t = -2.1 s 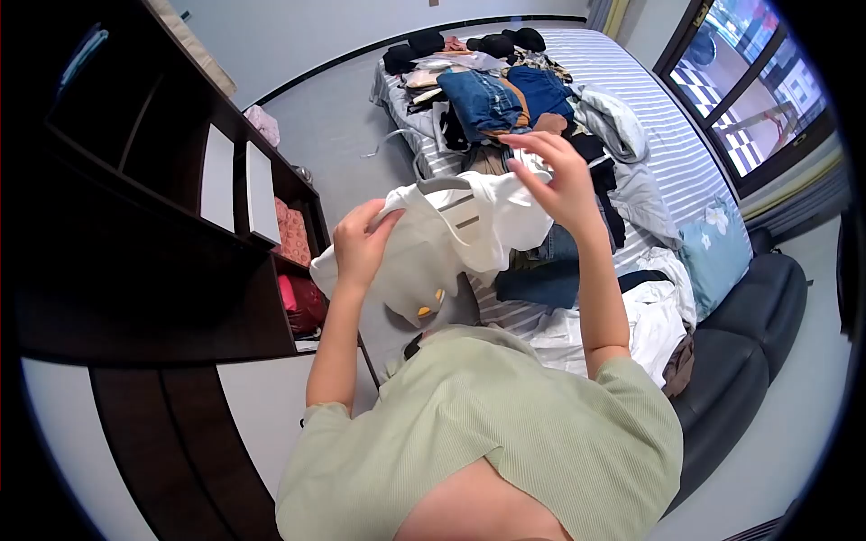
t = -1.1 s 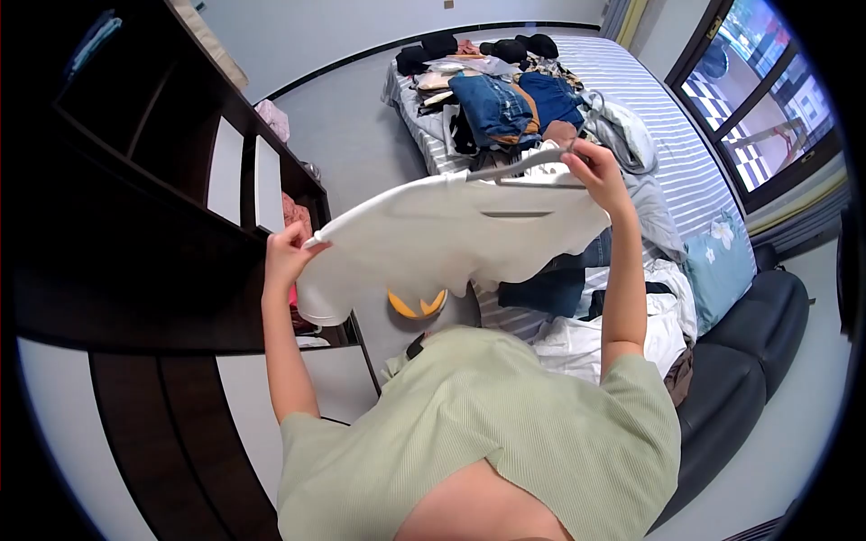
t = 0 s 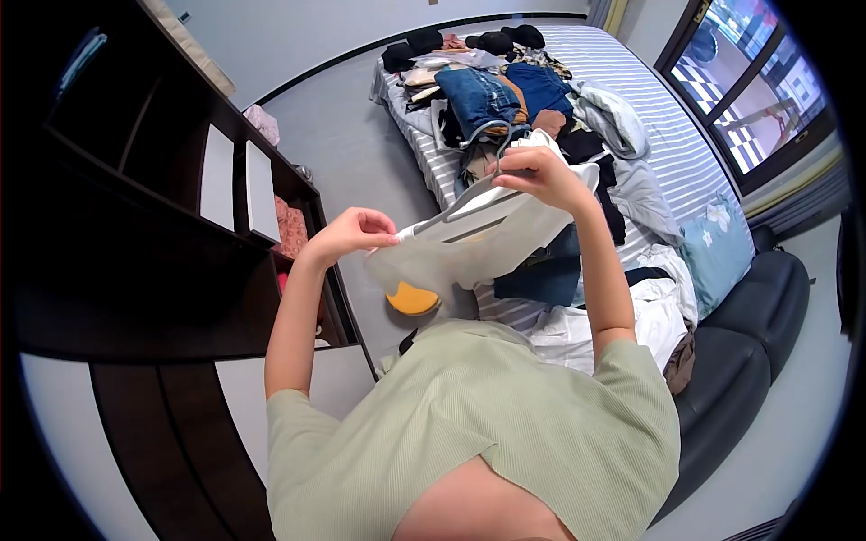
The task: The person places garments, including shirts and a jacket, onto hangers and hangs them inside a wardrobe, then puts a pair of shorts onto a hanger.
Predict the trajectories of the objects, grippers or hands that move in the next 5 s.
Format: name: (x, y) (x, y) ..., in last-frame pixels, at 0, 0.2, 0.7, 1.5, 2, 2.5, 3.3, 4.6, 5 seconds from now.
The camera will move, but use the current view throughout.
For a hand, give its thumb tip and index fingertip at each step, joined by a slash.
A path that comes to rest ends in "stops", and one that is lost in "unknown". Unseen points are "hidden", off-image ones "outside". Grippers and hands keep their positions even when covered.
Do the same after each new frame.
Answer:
white T-shirt: (467, 253) (467, 255) (472, 261) (452, 245) (427, 246) (432, 252) (345, 237) (226, 228) (215, 170)
gray clothes hanger: (484, 187) (487, 186) (495, 172) (420, 180) (359, 159) (349, 215) (255, 178) (172, 192) (143, 179)
left hand: (397, 242)/(393, 241) (397, 236)/(393, 238) (413, 212)/(410, 204) (337, 238)/(332, 243) (308, 240)/(310, 248) (303, 292)/(301, 294) (237, 264)/(240, 266) (148, 281)/(147, 272) (186, 196)/(166, 202)
right hand: (496, 182)/(494, 174) (500, 184)/(496, 174) (507, 171)/(507, 163) (602, 125)/(595, 132) (547, 157)/(535, 161) (538, 137)/(538, 148) (410, 117)/(412, 112) (241, 134)/(246, 135) (211, 126)/(208, 137)

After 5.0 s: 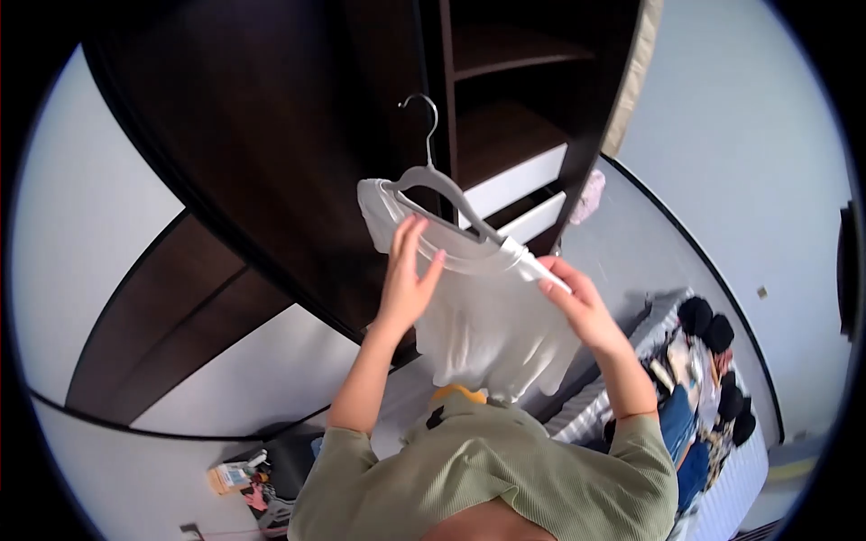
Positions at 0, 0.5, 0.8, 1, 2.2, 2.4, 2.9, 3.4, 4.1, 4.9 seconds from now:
white T-shirt: (480, 308) (450, 244) (409, 228) (341, 184) (355, 21) (350, 11) (366, 18) (372, 16) (375, 81) (375, 81)
gray clothes hanger: (432, 183) (339, 111) (246, 55) (239, 25) hidden hidden outside outside outside hidden
left hand: (442, 254)/(425, 219) (447, 219)/(410, 168) (346, 147)/(311, 100) (329, 118)/(292, 78) outside outside outside outside outside (316, 124)/(305, 109)
right hand: (541, 284)/(526, 274) (464, 206)/(439, 183) (351, 146)/(341, 120) (319, 111)/(315, 84) outside outside outside outside outside (347, 105)/(329, 90)

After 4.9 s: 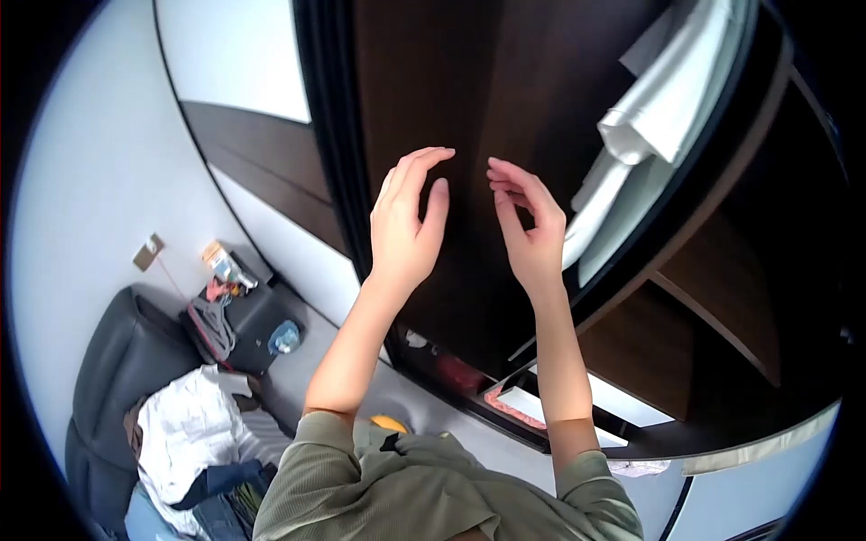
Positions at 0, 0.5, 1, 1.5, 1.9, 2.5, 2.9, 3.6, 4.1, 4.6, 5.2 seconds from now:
gray clothes hanger: hidden hidden hidden hidden hidden (213, 308) (218, 310) (204, 294) (199, 267) (149, 323) (147, 415)
left hand: (441, 184)/(447, 158) (230, 262)/(230, 248) (157, 313)/(157, 307) (167, 341)/(168, 337) (185, 336)/(186, 334) (225, 330)/(219, 332) (228, 332)/(221, 335) (210, 322)/(211, 321) (216, 307)/(217, 305) (136, 336)/(125, 327) (144, 428)/(142, 428)
right hand: (502, 194)/(495, 162) (252, 263)/(239, 251) (176, 308)/(170, 301) (191, 324)/(185, 321) (200, 320)/(197, 319) (222, 319)/(222, 319) (222, 324)/(223, 325) (201, 295)/(203, 296) (188, 268)/(191, 262) (140, 323)/(141, 324) (131, 412)/(138, 413)

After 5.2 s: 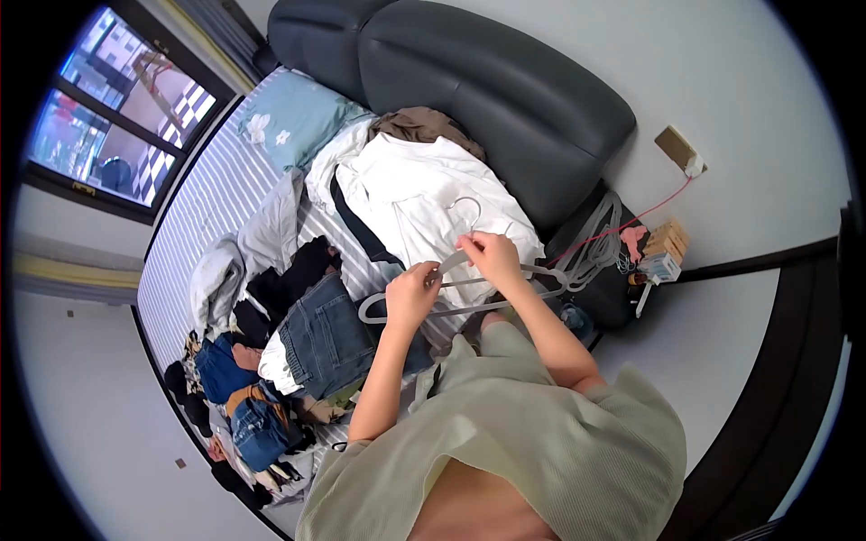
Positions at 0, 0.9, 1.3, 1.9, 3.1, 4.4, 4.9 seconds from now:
gray clothes hanger: (464, 268) (458, 198) (448, 196) (453, 198) (495, 282) (682, 427) (683, 432)
white short-sleeved top: (433, 210) (433, 210) (416, 202) (416, 205) (448, 258) (663, 380) (662, 393)
left hand: (438, 278)/(436, 268) (426, 210)/(427, 205) (415, 202)/(415, 198) (429, 198)/(428, 194) (446, 226)/(452, 235) (654, 397)/(657, 390) (650, 375)/(653, 374)
right hand: (460, 240)/(461, 248) (452, 181)/(454, 169) (444, 180)/(449, 175) (449, 179)/(456, 177) (488, 235)/(476, 230) (749, 407)/(740, 401) (745, 443)/(740, 435)

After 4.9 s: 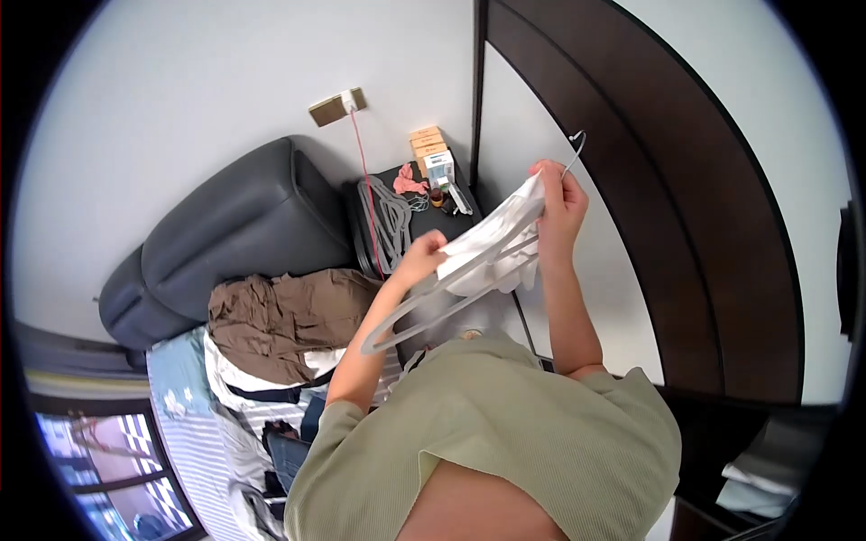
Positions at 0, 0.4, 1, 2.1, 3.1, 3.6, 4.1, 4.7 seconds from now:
gray clothes hanger: (503, 250) (501, 285) (505, 363) (673, 441) (613, 450) (587, 419) (563, 424) (560, 426)
white short-sleeved top: (490, 243) (457, 272) (457, 318) (620, 405) (576, 407) (558, 397) (555, 388) (552, 398)
left hand: (445, 255)/(445, 251) (428, 242)/(426, 244) (461, 223)/(455, 228) (652, 355)/(635, 356) (649, 387)/(645, 392) (645, 362)/(641, 370) (633, 391)/(622, 393) (644, 381)/(635, 385)
right hand: (549, 166)/(531, 174) (559, 226)/(544, 229) (578, 335)/(561, 339) (676, 461)/(651, 462) (607, 475)/(579, 456) (576, 440)/(550, 428) (536, 408)/(550, 393) (528, 410)/(539, 385)

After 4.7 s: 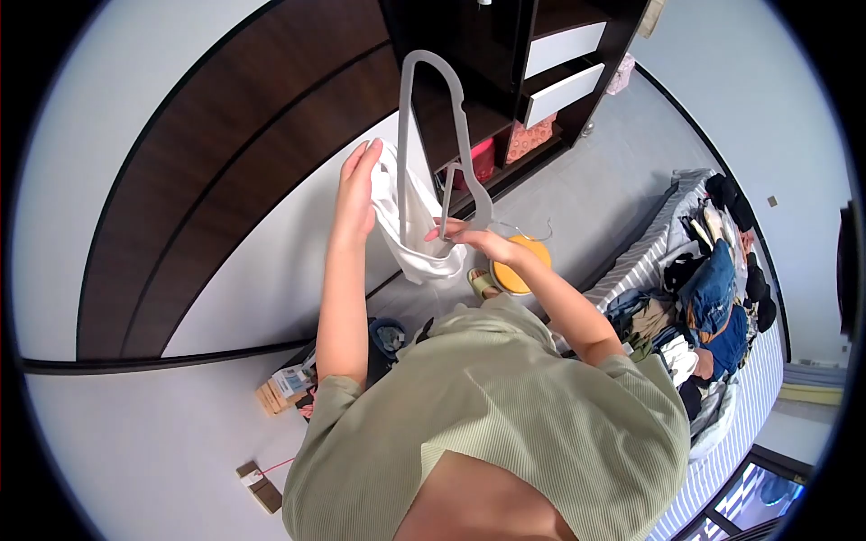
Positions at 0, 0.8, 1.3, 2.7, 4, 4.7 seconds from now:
gray clothes hanger: (464, 200) (475, 199) (492, 189) (501, 206) (479, 227) (544, 180)
white short-sleeved top: (413, 230) (417, 242) (436, 233) (437, 234) (482, 259) (487, 238)
left hand: (374, 139)/(384, 146) (358, 158)/(367, 164) (357, 161)/(371, 154) (343, 154)/(358, 152) (432, 194)/(423, 194) (413, 226)/(414, 198)
right hand: (456, 240)/(429, 238) (485, 235)/(470, 235) (495, 216)/(489, 207) (517, 212)/(514, 205) (479, 220)/(480, 213) (542, 174)/(538, 166)

